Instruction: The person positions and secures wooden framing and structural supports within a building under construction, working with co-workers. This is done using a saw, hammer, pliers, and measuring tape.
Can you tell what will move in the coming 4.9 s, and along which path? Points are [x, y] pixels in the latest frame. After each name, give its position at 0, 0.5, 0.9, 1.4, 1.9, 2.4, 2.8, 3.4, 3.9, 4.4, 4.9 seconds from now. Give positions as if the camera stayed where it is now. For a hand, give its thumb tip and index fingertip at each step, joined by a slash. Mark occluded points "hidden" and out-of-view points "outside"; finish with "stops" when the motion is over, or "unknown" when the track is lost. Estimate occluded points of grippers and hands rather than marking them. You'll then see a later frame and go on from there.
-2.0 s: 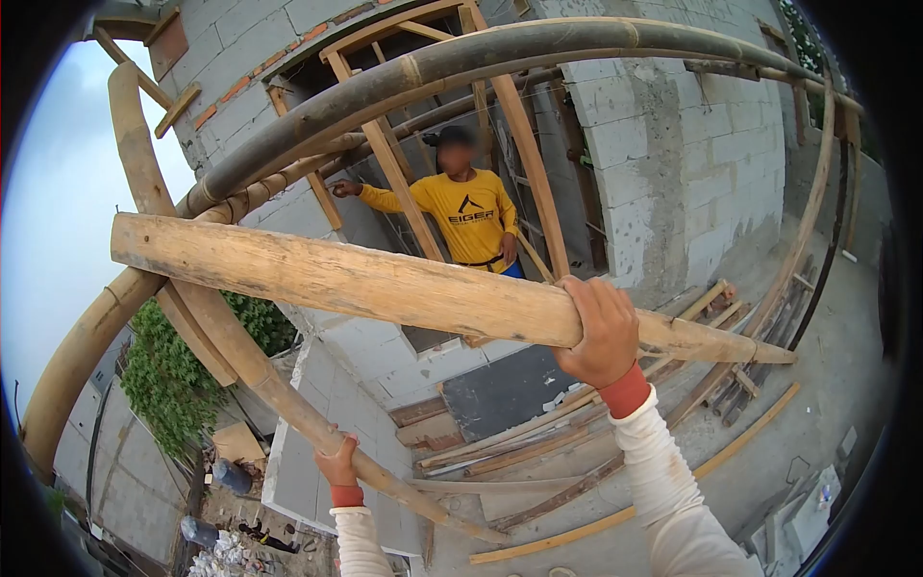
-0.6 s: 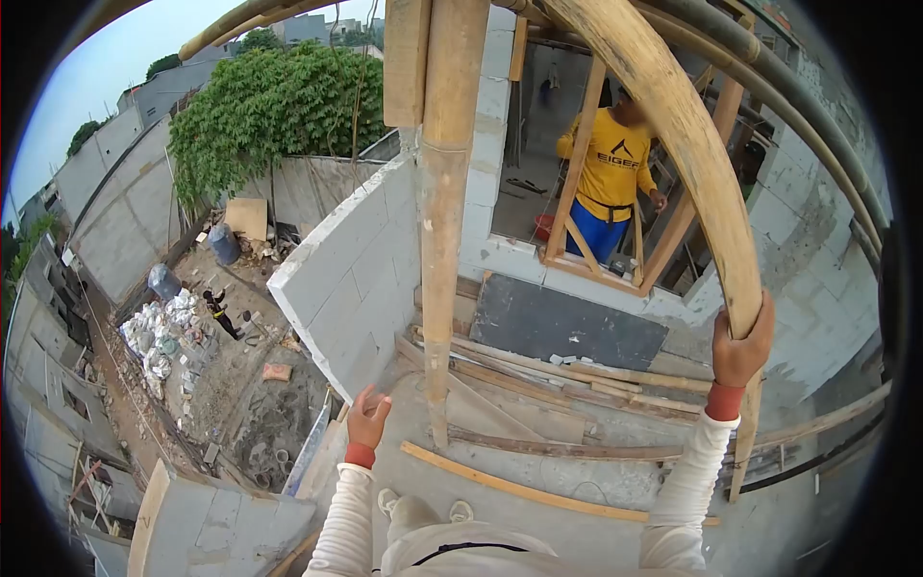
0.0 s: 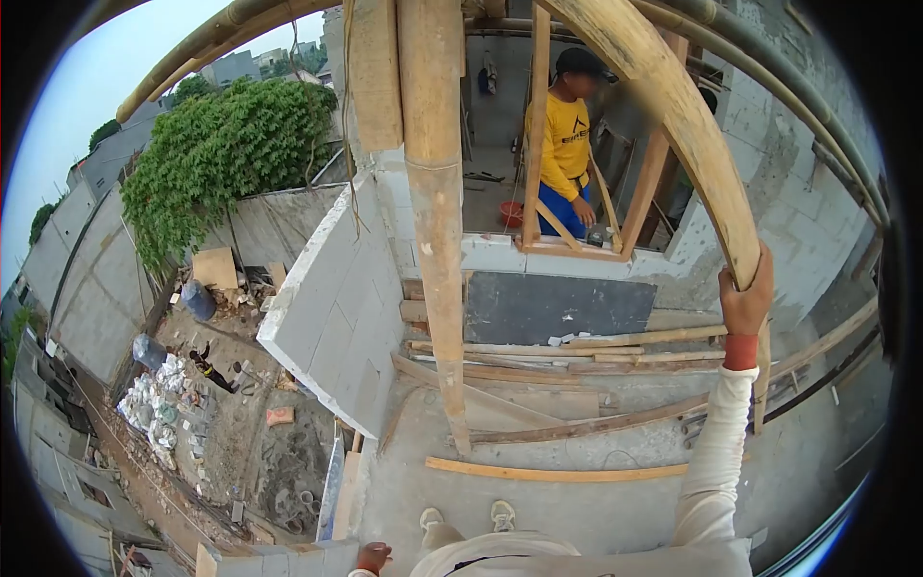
left hand: [387, 546]/[390, 545] [399, 521]/[399, 520] [434, 496]/[432, 495] [440, 501]/[440, 499] [422, 545]/[423, 542] [379, 546]/[380, 542] [355, 526]/[356, 525] [375, 473]/[377, 469] [319, 389]/[317, 379] [276, 299]/[269, 278] [286, 312]/[283, 286]
right hand: [733, 267]/[755, 236] [735, 270]/[761, 242] [737, 270]/[763, 243] [737, 274]/[762, 244] [733, 269]/[758, 239] [578, 442]/[588, 424] [504, 525]/[510, 518] [488, 454]/[501, 435] [452, 412]/[474, 396] [459, 418]/[469, 428] [438, 412]/[456, 418]

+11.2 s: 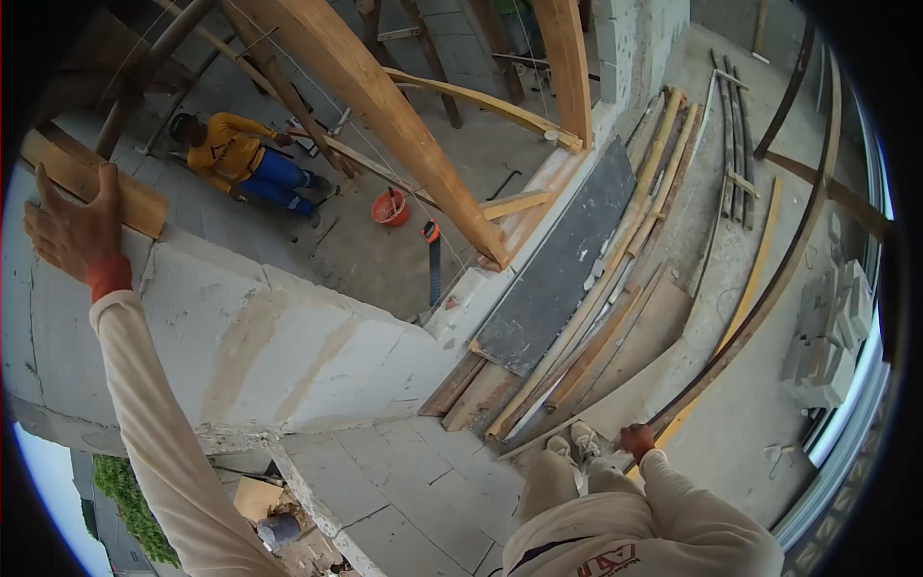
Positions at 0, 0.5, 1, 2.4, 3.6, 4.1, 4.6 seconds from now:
green-handled folding saw: hidden hidden hidden [316, 220] [380, 542] [388, 530] [457, 476]
left hand: [105, 153]/[44, 158] [101, 153]/[59, 156] [98, 161]/[43, 158] [107, 163]/[51, 149] [395, 557]/[353, 543] [408, 554]/[358, 534] [478, 491]/[452, 479]
right hand: [624, 430]/[621, 439] [614, 435]/[613, 443] [582, 362]/[577, 373] [332, 239]/[342, 225] [422, 524]/[397, 504] [423, 489]/[407, 462] [454, 475]/[454, 485]

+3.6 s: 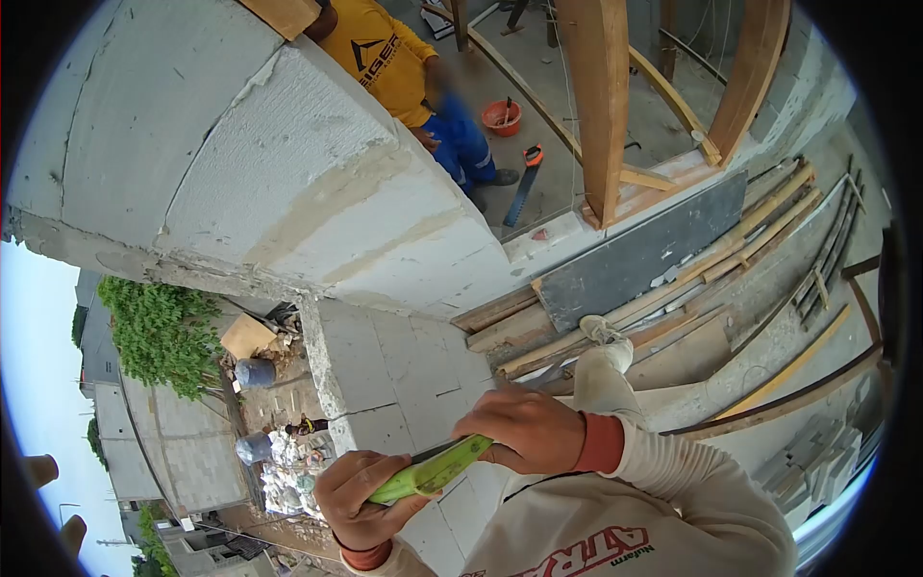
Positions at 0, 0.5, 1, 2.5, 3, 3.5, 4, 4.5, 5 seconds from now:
green-handled folding saw: [430, 469] [444, 458] [526, 422] [604, 387] [613, 389] [614, 387] [623, 388] [638, 389] [652, 379]
left hand: [441, 490]/[402, 463] [448, 487]/[409, 454] [543, 448]/[525, 426] [525, 455]/[524, 439] [512, 466]/[511, 451] [498, 470]/[494, 456] [492, 468]/[490, 452] [498, 465]/[497, 448] [490, 453]/[488, 434]
right hand: [476, 460]/[464, 434] [500, 429]/[498, 396] [522, 420]/[513, 429] [617, 422]/[621, 407] [622, 418]/[630, 400] [623, 414]/[633, 396] [630, 413]/[639, 397] [643, 413]/[654, 398] [652, 397]/[664, 387]

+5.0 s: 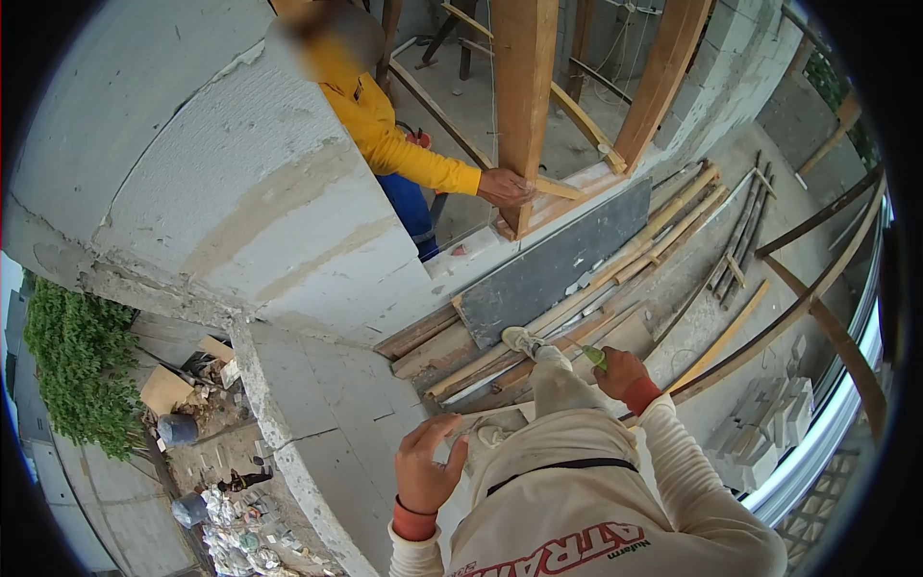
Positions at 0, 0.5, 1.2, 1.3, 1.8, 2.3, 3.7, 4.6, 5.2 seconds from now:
green-handled folding saw: [593, 355] [619, 366] [616, 378] [617, 378] [620, 378] [618, 380] [593, 367] stops
left hand: [462, 439]/[457, 419] [288, 450]/[273, 440] [267, 450]/[259, 446] [267, 450]/[259, 446] [266, 450]/[262, 444] [267, 450]/[263, 444] [528, 279]/[509, 251] [524, 240]/[491, 217] [523, 236]/[493, 217]
right hand: [597, 370]/[605, 360] [617, 374]/[626, 367] [609, 382]/[620, 385] [608, 382]/[619, 384] [606, 383]/[621, 381] [608, 385]/[621, 385] [592, 381]/[600, 373] [580, 378]/[595, 372] [578, 383]/[593, 382]

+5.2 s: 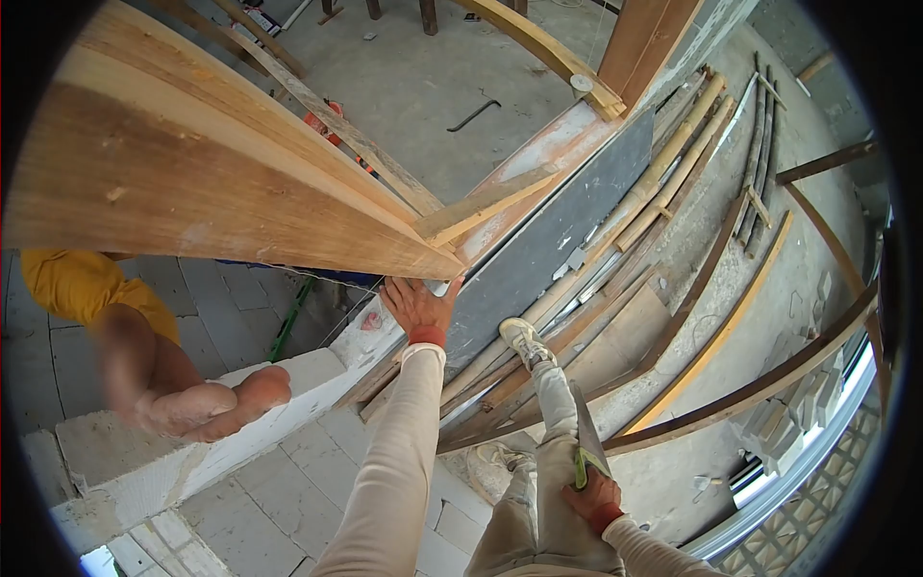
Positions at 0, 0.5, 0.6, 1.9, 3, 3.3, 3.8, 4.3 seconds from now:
green-handled folding saw: [583, 454] [583, 460] [585, 460] [586, 459] [588, 461] [589, 462] [595, 459] [609, 442]
right hand: [564, 490]/[586, 473] [567, 492]/[589, 478] [568, 492]/[591, 478] [571, 492]/[592, 472] [573, 493]/[594, 477] [572, 493]/[593, 481] [582, 489]/[600, 474] [613, 451]/[612, 458]

